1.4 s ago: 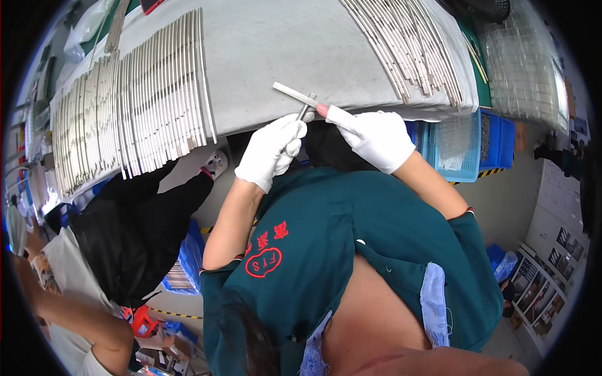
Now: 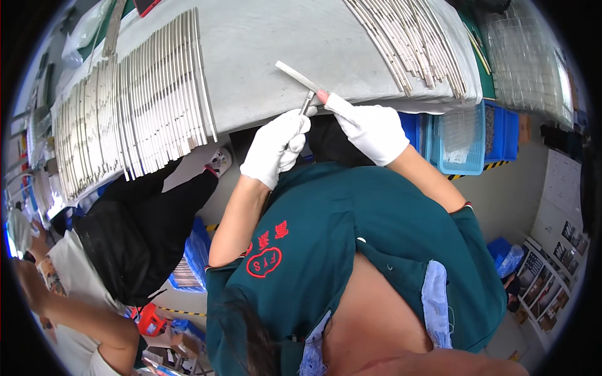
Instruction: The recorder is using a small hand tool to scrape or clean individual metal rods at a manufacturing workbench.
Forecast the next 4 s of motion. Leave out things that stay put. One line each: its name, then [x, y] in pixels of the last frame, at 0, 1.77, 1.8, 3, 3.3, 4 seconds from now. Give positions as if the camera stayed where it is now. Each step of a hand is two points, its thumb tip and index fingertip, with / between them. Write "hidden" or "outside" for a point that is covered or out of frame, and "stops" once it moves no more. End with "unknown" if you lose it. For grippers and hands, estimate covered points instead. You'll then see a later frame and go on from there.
flat metal file with red handle: [309, 86] [419, 29] [419, 30] [328, 41] [327, 39] [333, 38]
thin metal rod: [301, 114] [337, 31] [342, 34] hidden hidden hidden
thin metal rod: [204, 74] [204, 74] [204, 74] [241, 50] [240, 50] [237, 62]
left hand: [299, 119]/[310, 117] [365, 50]/[346, 14] [379, 54]/[356, 12] [261, 118]/[263, 87] [260, 116]/[258, 83] [260, 120]/[256, 101]
right hand: [343, 117]/[323, 97] [432, 46]/[427, 40] [435, 45]/[430, 40] [348, 61]/[340, 42] [347, 60]/[339, 42] [350, 58]/[345, 42]

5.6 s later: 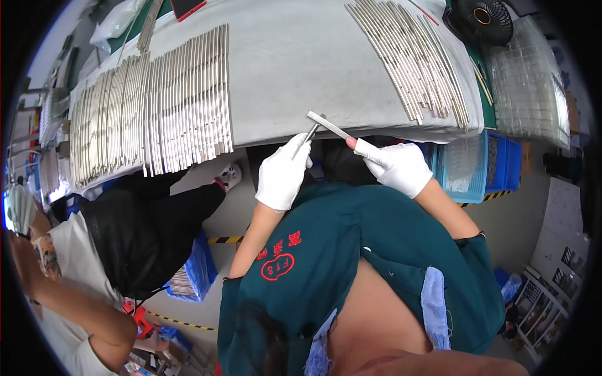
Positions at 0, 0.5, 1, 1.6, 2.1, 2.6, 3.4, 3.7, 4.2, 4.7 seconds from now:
flat metal file with red handle: [340, 133] [322, 115] [342, 133] [319, 120] [339, 135] [329, 117] [347, 122] [327, 111] [332, 118] [325, 113]
thin metal rod: [299, 149] [301, 150] [300, 155] [301, 150] [302, 153] [307, 148] [313, 144] stops
left hand: [308, 148]/[307, 140] [307, 147]/[302, 134] [309, 149]/[306, 138] [307, 148]/[304, 135] [310, 148]/[313, 138] [312, 148]/[314, 137] [317, 148]/[321, 138] stops
right hand: [367, 155]/[348, 136] [352, 144]/[333, 126] [364, 154]/[348, 135] [353, 150]/[332, 132] [361, 156]/[343, 140] [356, 148]/[338, 129] [364, 152]/[353, 129] [355, 148]/[336, 124] [357, 147]/[340, 122] [353, 146]/[334, 124]

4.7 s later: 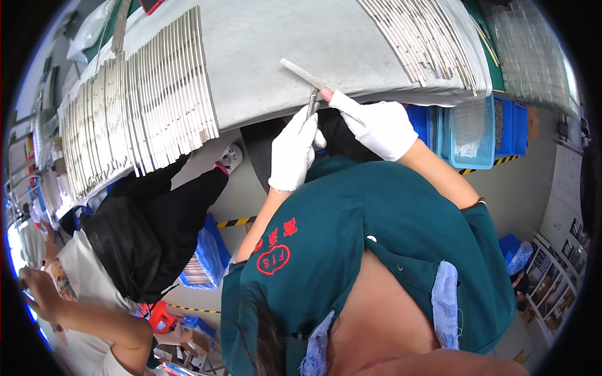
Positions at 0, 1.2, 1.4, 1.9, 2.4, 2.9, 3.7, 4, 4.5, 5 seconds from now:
flat metal file with red handle: [315, 83] [429, 49] [431, 41] [390, 32] [367, 52] [337, 65] [347, 78] [346, 91] [330, 86] [338, 92]
thin metal rod: [308, 118] [296, 74] [322, 43] [350, 23] [360, 24] stops
thin metal rod: hidden [201, 73] [201, 73] [214, 61] [211, 66] [200, 114] [301, 129] [297, 126] stops
left hand: [312, 119]/[315, 107] [347, 102]/[349, 99] [344, 86]/[360, 65] [226, 128]/[235, 102] [242, 120]/[244, 108] [174, 102]/[173, 80] [304, 110]/[320, 114] [303, 109]/[320, 109] [304, 109]/[316, 117] [301, 111]/[314, 117]
right hand: [350, 115]/[325, 93] [426, 64]/[406, 68] [430, 59]/[408, 61] [390, 40]/[366, 37] [377, 68]/[354, 64] [359, 93]/[344, 69] [374, 104]/[359, 82] [379, 115]/[358, 95] [363, 108]/[341, 91] [367, 118]/[345, 99]

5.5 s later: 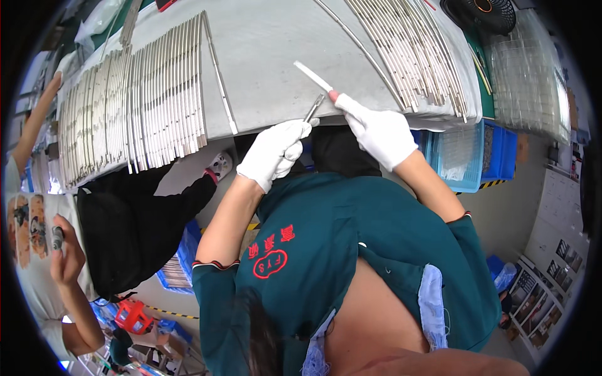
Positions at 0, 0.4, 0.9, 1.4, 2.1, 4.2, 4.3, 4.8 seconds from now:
flat metal file with red handle: [325, 86] [332, 111] [324, 103] [329, 99] [321, 94] [380, 59] [373, 55] [346, 100]
thin metal rod: [295, 136] [296, 138] [294, 139] [297, 138] [308, 126] hidden hidden hidden
thin metal rod: [218, 73] [218, 73] [218, 73] [218, 73] [218, 73] [242, 108] [236, 59] [300, 138]
left hand: [299, 126]/[310, 131] [298, 126]/[310, 132] [298, 127]/[314, 125] [301, 127]/[316, 125] [308, 130]/[317, 127] [234, 77]/[230, 52] [248, 18]/[246, 12] [304, 124]/[318, 138]
right hand: [353, 124]/[334, 103] [357, 140]/[338, 120] [351, 133]/[333, 113] [354, 133]/[338, 109] [344, 131]/[329, 105] [385, 79]/[374, 72] [384, 86]/[367, 74] [364, 130]/[355, 105]

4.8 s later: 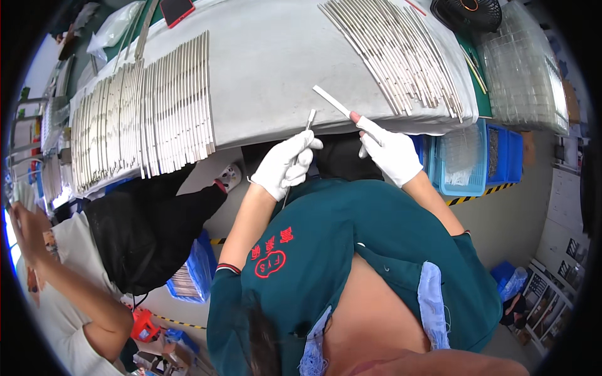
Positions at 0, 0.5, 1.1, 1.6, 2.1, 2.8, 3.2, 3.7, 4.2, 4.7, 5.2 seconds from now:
flat metal file with red handle: [344, 110] [314, 115] [329, 120] [331, 100] [332, 128] [328, 110] [328, 118] [327, 117] [328, 107] [328, 124] [326, 99]
thin metal rod: [301, 146] [297, 142] [299, 143] [303, 138] [307, 138] [309, 136] [313, 135] stops
left hand: [306, 134]/[319, 146] [307, 136]/[312, 140] [307, 137]/[314, 137] [311, 137]/[317, 136] [308, 137]/[318, 140] [312, 134]/[323, 134] [316, 136]/[325, 134] [316, 137]/[322, 134] [316, 134]/[324, 131] [315, 136]/[324, 138] [318, 133]/[328, 131]
right hand: [362, 138]/[353, 114] [346, 139]/[327, 124] [357, 144]/[336, 127] [352, 132]/[339, 111] [358, 150]/[338, 131] [352, 140]/[337, 118] [352, 148]/[334, 126] [348, 153]/[333, 126] [351, 141]/[336, 114] [355, 155]/[335, 131] [343, 128]/[334, 107]

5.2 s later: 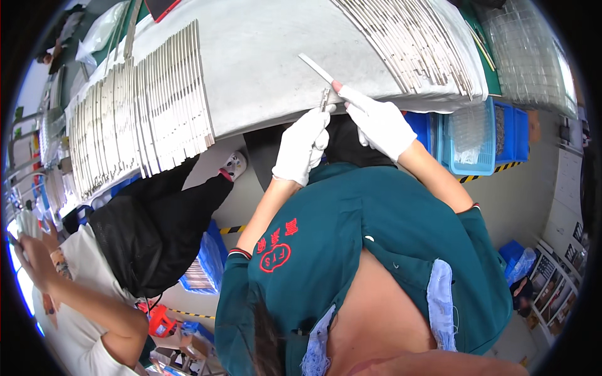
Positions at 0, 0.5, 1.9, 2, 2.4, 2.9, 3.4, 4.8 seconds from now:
flat metal file with red handle: [328, 78] [348, 109] [370, 69] [369, 60] [370, 38] [340, 53] [333, 82] [313, 101]
thin metal rod: hidden hidden [207, 76] [210, 77] [220, 76] [197, 37] [274, 122] [288, 120]
left hand: [322, 115]/[332, 112] [316, 115]/[328, 115] [252, 122]/[216, 99] [267, 127]/[236, 99] [233, 126]/[232, 109] [201, 21]/[206, 16] [274, 115]/[287, 124] [289, 115]/[302, 116]
right hand: [348, 108]/[337, 86] [373, 134]/[355, 116] [378, 80]/[365, 74] [373, 67]/[356, 66] [372, 47]/[358, 44] [355, 85]/[346, 56] [354, 109]/[339, 87] [346, 121]/[321, 105]

